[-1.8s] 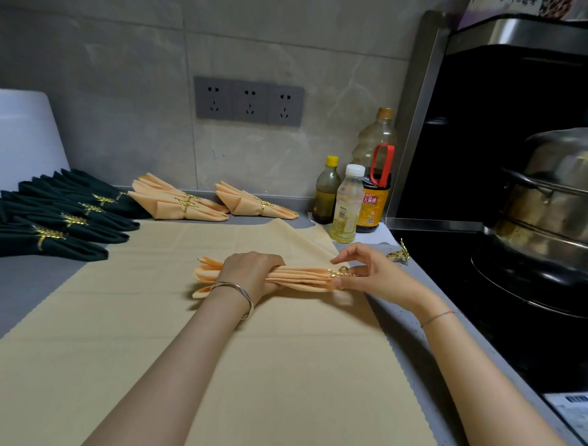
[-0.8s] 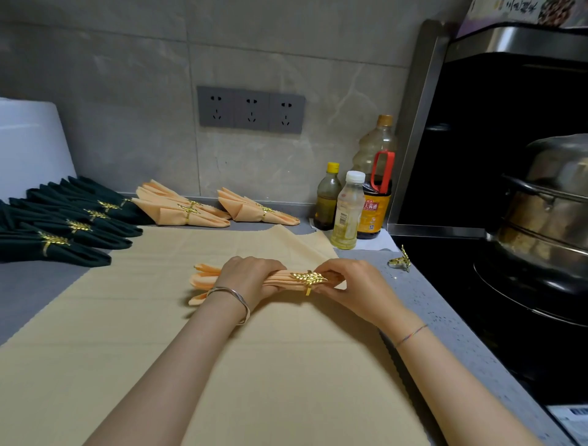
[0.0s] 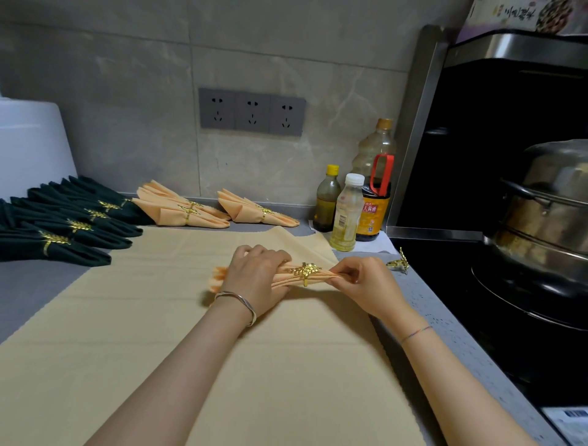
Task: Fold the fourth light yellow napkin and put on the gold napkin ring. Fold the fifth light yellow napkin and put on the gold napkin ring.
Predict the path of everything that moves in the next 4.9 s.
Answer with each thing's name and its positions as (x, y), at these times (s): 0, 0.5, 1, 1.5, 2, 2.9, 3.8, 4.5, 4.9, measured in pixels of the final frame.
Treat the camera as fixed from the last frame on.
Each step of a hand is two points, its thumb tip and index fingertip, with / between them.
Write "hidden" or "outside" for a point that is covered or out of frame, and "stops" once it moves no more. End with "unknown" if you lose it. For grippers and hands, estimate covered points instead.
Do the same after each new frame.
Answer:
light yellow cloth napkin: (277, 276) (270, 285) (276, 284) (272, 257) (246, 216) stops
gold wheat napkin ring: (306, 272) (292, 278) (296, 283) (296, 258) (263, 215) stops
light yellow cloth napkin: (243, 348) (243, 348) (243, 348) (243, 348) (243, 348) (243, 348) (243, 348) outside (232, 365)
left hand: (296, 277)/(296, 249) (302, 281)/(303, 261) (259, 292)/(264, 242) (226, 256)/(219, 240) (224, 266)/(220, 246) (236, 293)/(230, 269) outside/(206, 422) outside (147, 293)/(125, 307)
right hand: (326, 279)/(325, 277) (321, 285)/(321, 284) (311, 302)/(310, 273) (290, 268)/(291, 253) (260, 221)/(262, 213) (273, 300)/(281, 277) outside outside (337, 305)/(354, 319)

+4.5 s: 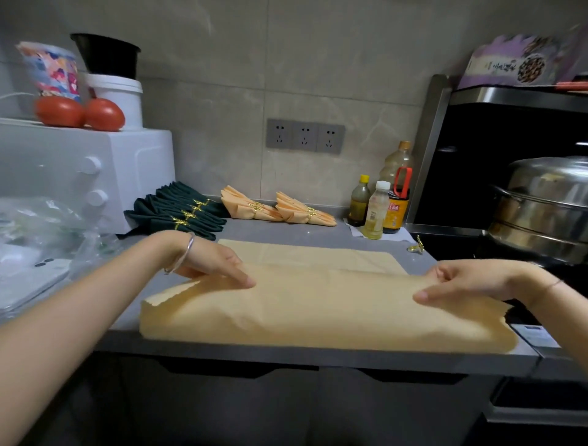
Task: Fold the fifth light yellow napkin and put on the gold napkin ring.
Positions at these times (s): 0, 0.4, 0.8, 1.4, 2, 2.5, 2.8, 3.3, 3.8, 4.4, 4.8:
light yellow cloth napkin: (322, 299) (316, 300) (313, 292) (309, 278) (309, 278) (309, 278) (309, 278) (309, 278) (309, 278) (315, 275) (308, 276)
left hand: (253, 287)/(240, 295) (260, 250)/(252, 255) (259, 243)/(258, 246) (262, 244)/(259, 229) (296, 283)/(295, 268) (263, 277)/(252, 261) (241, 273)/(224, 258) (240, 272)/(225, 256) (240, 272)/(223, 254) (241, 272)/(215, 248) (219, 250)/(212, 238)
right hand: (412, 301)/(430, 315) (377, 261)/(388, 270) (367, 255)/(368, 259) (360, 251)/(365, 241) (303, 280)/(300, 267) (366, 286)/(368, 271) (379, 287)/(382, 273) (286, 250)/(297, 241) (239, 246)/(250, 248) (235, 250)/(241, 242) (273, 250)/(269, 249)

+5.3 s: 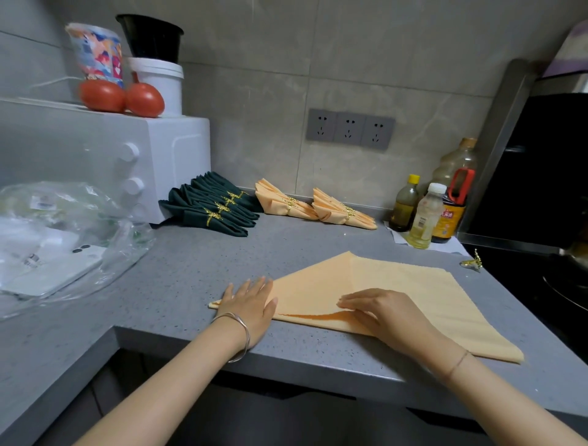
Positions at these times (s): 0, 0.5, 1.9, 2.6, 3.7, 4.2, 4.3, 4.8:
left hand: (273, 295)/(270, 273) (283, 289)/(279, 272) (307, 283)/(299, 263) (340, 292)/(321, 267) (347, 293)/(352, 277) (364, 303)/(357, 281) stops
right hand: (351, 310)/(337, 304) (351, 322)/(337, 314) (347, 258)/(350, 253) (382, 266)/(396, 258) (376, 323)/(375, 327) (386, 277)/(375, 272) (370, 265)/(364, 254) (384, 289)/(385, 275)

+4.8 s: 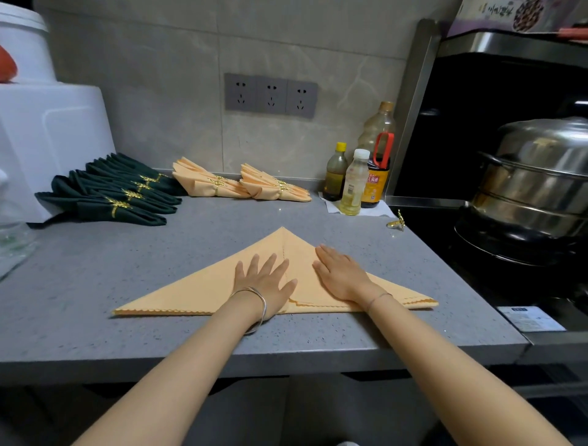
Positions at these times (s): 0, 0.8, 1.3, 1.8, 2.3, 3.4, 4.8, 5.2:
light yellow cloth napkin: (285, 276) (285, 276) (285, 276) (272, 281) (264, 276) (257, 278) (256, 283) (277, 291)
left hand: (292, 277)/(286, 256) (285, 284)/(281, 262) (283, 339)/(291, 300) (283, 344)/(290, 305) (290, 336)/(289, 310) (308, 354)/(293, 298) (259, 314)/(267, 296) (201, 325)/(234, 313)
right hand: (315, 261)/(317, 246) (355, 310)/(339, 289) (342, 317)/(326, 301) (377, 256)/(379, 255) (281, 233)/(285, 232) (308, 322)/(290, 296) (285, 317)/(286, 323) (329, 317)/(326, 315)

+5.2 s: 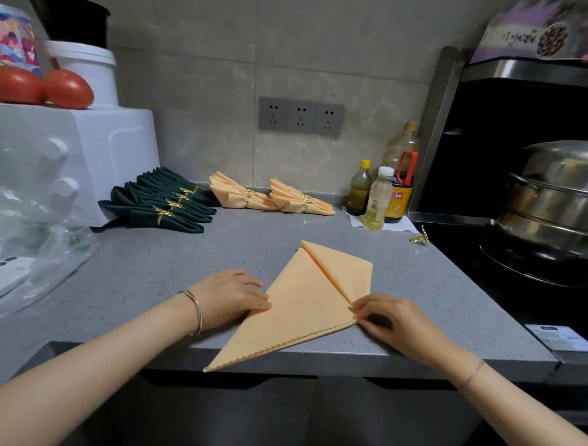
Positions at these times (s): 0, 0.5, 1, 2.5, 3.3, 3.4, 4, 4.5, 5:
light yellow cloth napkin: (308, 296) (313, 288) (324, 280) (315, 287) (315, 287) (315, 287) (310, 282) (308, 281) (314, 288)
left hand: (238, 324)/(268, 314) (261, 298)/(265, 302) (287, 266)/(283, 274) (312, 295)/(301, 269) (318, 296)/(319, 272) (316, 296)/(319, 271) (329, 297)/(319, 276) (312, 295)/(316, 276) (289, 262)/(285, 251)
right hand: (356, 323)/(353, 321) (347, 320)/(356, 325) (352, 275)/(354, 272) (319, 275)/(307, 265) (341, 285)/(330, 274) (351, 310)/(336, 287) (350, 277)/(352, 283) (339, 278)/(349, 283) (337, 276)/(349, 272)

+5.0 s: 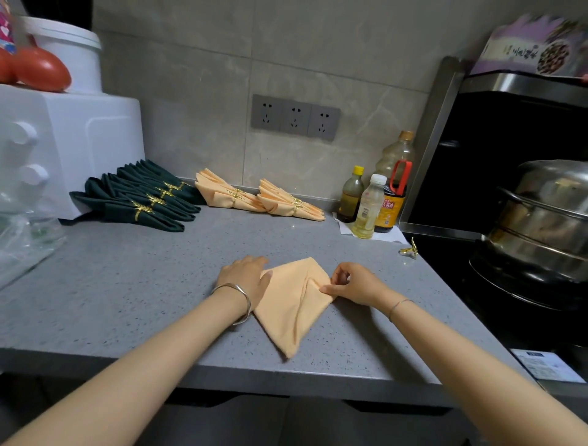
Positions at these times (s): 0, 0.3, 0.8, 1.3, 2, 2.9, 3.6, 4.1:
light yellow cloth napkin: (293, 299) (316, 317) (319, 320) (319, 320) (311, 321) (322, 306) (313, 299) (324, 276)
left hand: (269, 269)/(266, 257) (294, 306)/(289, 258) (312, 302)/(315, 278) (311, 303)/(313, 279) (288, 357)/(291, 318) (310, 297)/(325, 276) (302, 297)/(316, 285) (298, 264)/(294, 227)
right hand: (319, 286)/(332, 283) (318, 281)/(330, 277) (324, 282)/(328, 272) (359, 335)/(345, 318) (340, 355)/(344, 330) (332, 322)/(331, 299) (333, 314)/(312, 299) (334, 283)/(333, 287)

